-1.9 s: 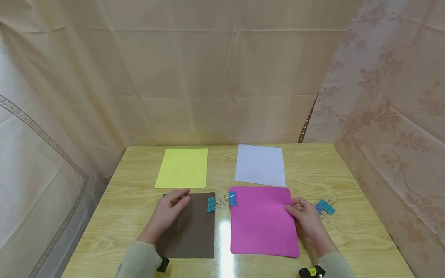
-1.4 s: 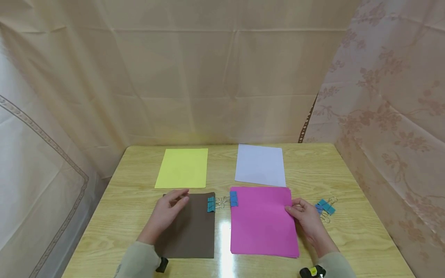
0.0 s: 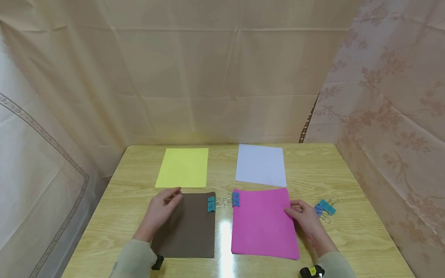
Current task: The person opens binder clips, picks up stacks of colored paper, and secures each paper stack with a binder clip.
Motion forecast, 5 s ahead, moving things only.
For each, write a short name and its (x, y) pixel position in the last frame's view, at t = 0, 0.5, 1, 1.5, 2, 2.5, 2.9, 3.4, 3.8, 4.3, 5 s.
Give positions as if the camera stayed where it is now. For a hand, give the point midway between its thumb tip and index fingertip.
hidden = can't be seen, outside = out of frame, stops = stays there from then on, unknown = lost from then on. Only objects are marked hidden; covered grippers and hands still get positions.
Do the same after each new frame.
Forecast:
left hand: (182, 191) (177, 189) (171, 186) (169, 188) (167, 191) (165, 194) (164, 195) (166, 199) stops
right hand: (286, 206) (288, 204) (292, 202) (296, 200) (303, 197) (308, 196) (313, 196) (317, 198) (319, 201) (318, 204) (315, 207)

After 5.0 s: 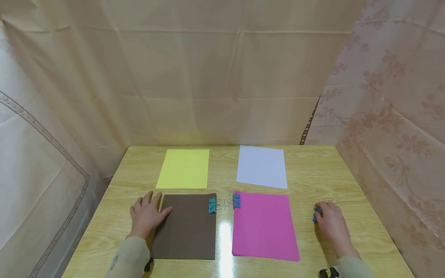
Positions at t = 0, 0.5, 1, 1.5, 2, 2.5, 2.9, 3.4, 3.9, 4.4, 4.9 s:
blue binder clip: (315, 217) (314, 217) (314, 217) (314, 217) (313, 219) (309, 216) (305, 212) (302, 209) stops
right hand: (316, 209) (313, 208) (319, 209) (322, 215) (319, 215) (315, 213) (312, 213) (311, 214) (309, 215) stops

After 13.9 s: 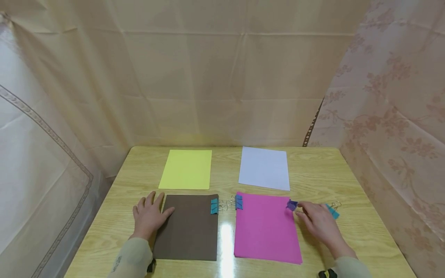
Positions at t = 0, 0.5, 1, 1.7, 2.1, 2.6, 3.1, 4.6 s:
blue binder clip: (292, 205) (289, 204) (284, 203) (281, 203) stops
right hand: (297, 209) (295, 206) (289, 204) (285, 204) (286, 205) (285, 205) (286, 206) (287, 208)

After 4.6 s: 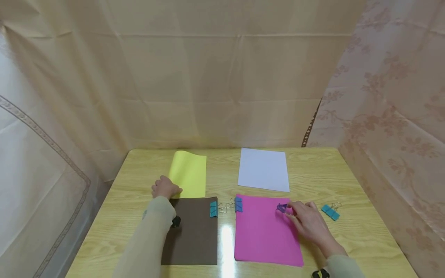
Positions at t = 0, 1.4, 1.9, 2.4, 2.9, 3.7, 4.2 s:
blue binder clip: (282, 208) (281, 208) (280, 208) (279, 208) (278, 207) (274, 202) (272, 199)
yellow paper stack: (187, 175) (185, 178) (187, 178) (184, 168) (186, 161) (201, 168) (207, 175)
left hand: (174, 186) (162, 189) (163, 187) (161, 178) (162, 174) (175, 179) (181, 184)
right hand: (287, 210) (286, 211) (285, 211) (285, 210) (283, 209) (280, 204) (278, 201)

